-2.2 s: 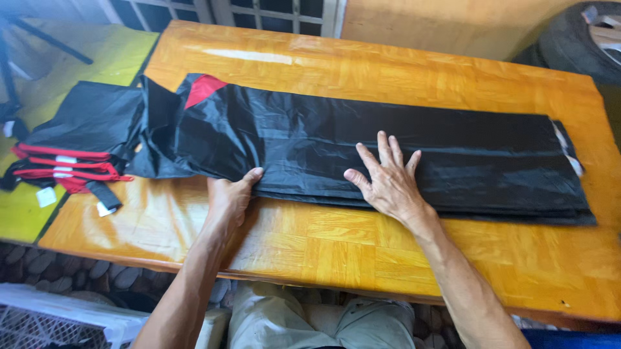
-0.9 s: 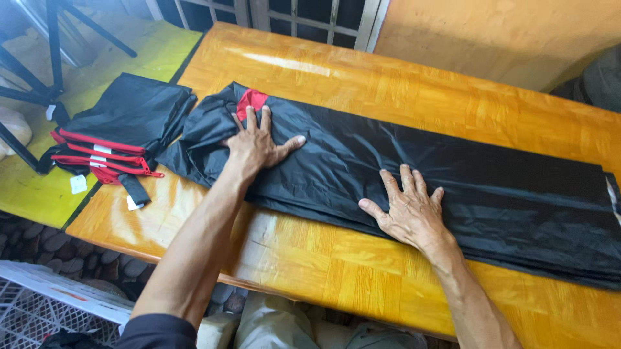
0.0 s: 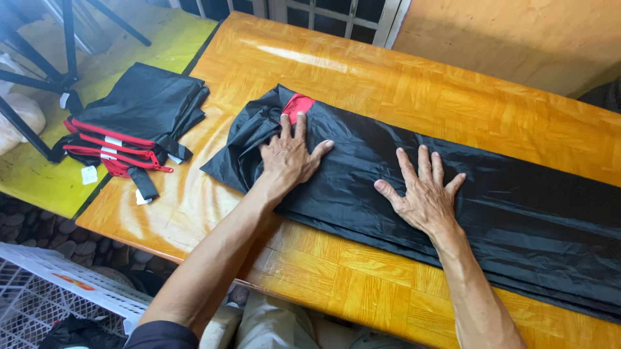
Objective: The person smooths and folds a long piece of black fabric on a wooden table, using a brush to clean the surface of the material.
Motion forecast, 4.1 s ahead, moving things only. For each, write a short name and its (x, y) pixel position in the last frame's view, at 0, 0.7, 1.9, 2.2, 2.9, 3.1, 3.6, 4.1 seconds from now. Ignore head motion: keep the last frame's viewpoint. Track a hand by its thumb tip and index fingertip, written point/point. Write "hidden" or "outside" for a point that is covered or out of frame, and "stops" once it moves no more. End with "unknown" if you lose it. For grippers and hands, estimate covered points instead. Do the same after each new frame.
dark feather duster: hidden hidden outside outside outside (607, 235) (343, 165) (599, 233)
left hand: (332, 141)/(301, 113) (357, 165)/(355, 121) (389, 182)/(375, 131) (376, 161)/(365, 120) (380, 175)/(362, 127) (375, 174)/(356, 125) (343, 176)/(325, 95) (366, 196)/(370, 149)
right hand: (378, 182)/(399, 151) (374, 191)/(403, 153) outside (612, 321)/outside outside (580, 314)/(590, 286) (363, 224)/(356, 193) (590, 317)/(597, 289)

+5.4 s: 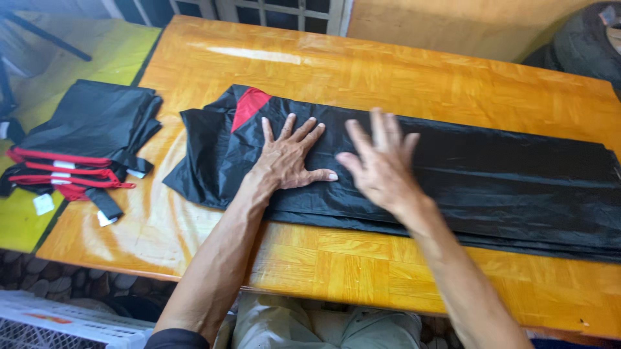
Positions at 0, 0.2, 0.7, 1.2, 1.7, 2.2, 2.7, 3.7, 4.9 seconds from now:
long black fabric with red patches: (403, 176) (403, 176) (403, 176) (403, 176) (373, 178) (351, 178) (371, 175) stops
left hand: (335, 178)/(324, 129) (317, 147)/(315, 123) (279, 129)/(250, 109) (179, 148)/(163, 141) (194, 168)/(162, 163) (184, 184)/(158, 157) (267, 147)/(267, 122) (269, 119)/(252, 101) (253, 124)/(230, 106)
right hand: (345, 158)/(355, 127) (310, 157)/(322, 133) (292, 172)/(317, 135) (286, 184)/(318, 134) (287, 188)/(316, 136) (219, 202)/(233, 153) (239, 198)/(245, 153) (255, 161)/(264, 131) (249, 146)/(271, 114)

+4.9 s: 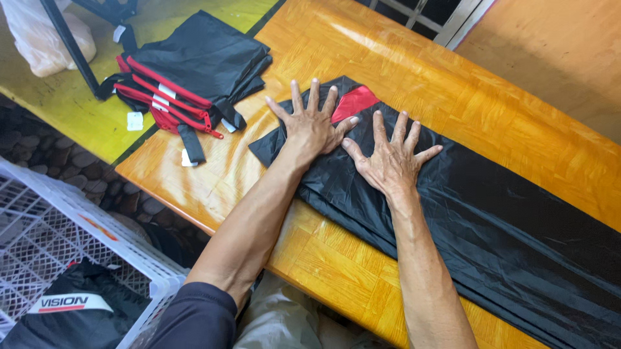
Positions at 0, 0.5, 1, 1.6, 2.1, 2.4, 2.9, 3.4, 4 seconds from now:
dark feather duster: hidden hidden hidden outside outside outside (430, 200) (312, 171) (420, 187)
left hand: (356, 121)/(336, 93) (393, 127)/(395, 96) (388, 142)/(377, 113) (394, 164)/(382, 113) (395, 164)/(383, 112) (388, 161)/(384, 119) (389, 141)/(380, 107) (356, 113)/(340, 20) (412, 155)/(402, 110)
right hand: (347, 143)/(376, 118) (346, 157)/(376, 120) (357, 166)/(387, 117) (573, 324)/(583, 285) outside outside (429, 284)/(431, 247) (349, 244)/(345, 210) (429, 273)/(434, 236)

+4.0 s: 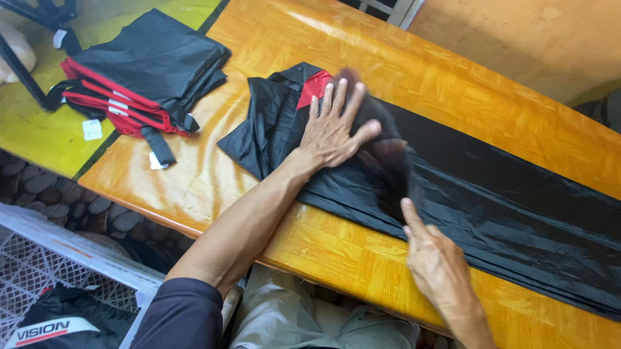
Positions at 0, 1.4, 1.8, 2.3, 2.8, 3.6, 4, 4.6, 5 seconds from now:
long black fabric with red patches: (437, 194) (437, 194) (437, 194) (433, 186) (451, 188) (420, 182) (426, 183) (435, 186) (425, 183)
dark feather duster: (386, 153) (515, 229) outside outside outside (501, 204) outside (600, 233) (578, 273)
left hand: (377, 127)/(362, 85) (405, 197)/(400, 140) (405, 206)/(417, 164) (383, 212)/(401, 207) (418, 165)/(443, 153) (398, 132)/(410, 109) (425, 118)/(431, 93) (410, 165)/(422, 143) (413, 142)/(426, 136)
right hand: (405, 235)/(405, 201) (500, 317)/(493, 273) outside outside outside (480, 289)/(470, 243) (589, 305)/(611, 289) (517, 319)/(547, 274) outside/(543, 342)

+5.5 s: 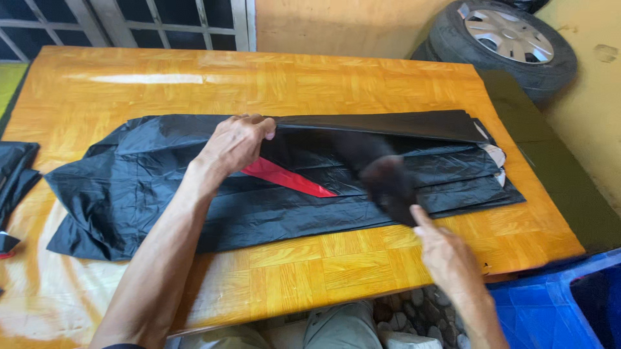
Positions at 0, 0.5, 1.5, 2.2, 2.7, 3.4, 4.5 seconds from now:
dark feather duster: (381, 174) (448, 195) (388, 252) (388, 229) (504, 202) (454, 191) (412, 221)
left hand: (256, 135)/(266, 134) (254, 139)/(268, 134) (285, 190)/(287, 175) (303, 183)/(298, 178) (291, 151)/(288, 135) (278, 160)/(288, 154) (285, 142)/(285, 144)
right hand: (428, 240)/(417, 207) (498, 264)/(492, 254) (465, 324)/(453, 298) (447, 301)/(438, 270) (517, 301)/(531, 272) (495, 276)/(479, 271) (454, 296)/(443, 269)

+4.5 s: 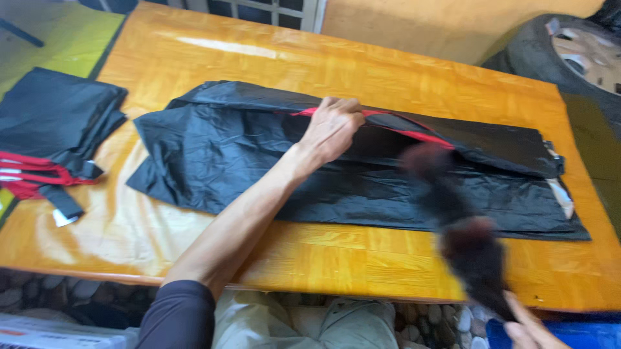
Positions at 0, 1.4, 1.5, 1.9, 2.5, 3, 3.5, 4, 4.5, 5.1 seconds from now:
long black fabric with red patches: (354, 167) (343, 162) (344, 162) (349, 163) (357, 165) (350, 162) (345, 163) (348, 160) (354, 167) (339, 161)
dark feather duster: (464, 235) (577, 266) (579, 266) (577, 266) (562, 215) (540, 196) (362, 206) (530, 222) (294, 202) (609, 222)
left hand: (354, 129)/(354, 131) (369, 221)/(370, 215) (368, 218)/(370, 217) (379, 137)/(399, 129) (349, 163)/(348, 143) (334, 140)/(339, 140) (338, 108)/(348, 108) (337, 110)/(347, 103) (337, 119)/(357, 115) (347, 115)/(343, 108)
right hand: (497, 321)/(489, 291) (560, 341)/(573, 327) (559, 341)/(573, 327) (554, 340)/(570, 325) (533, 307)/(554, 283) (533, 271)/(534, 252) (421, 272)/(416, 238) (503, 291)/(520, 278) (366, 272)/(350, 238) (595, 282)/(611, 278)

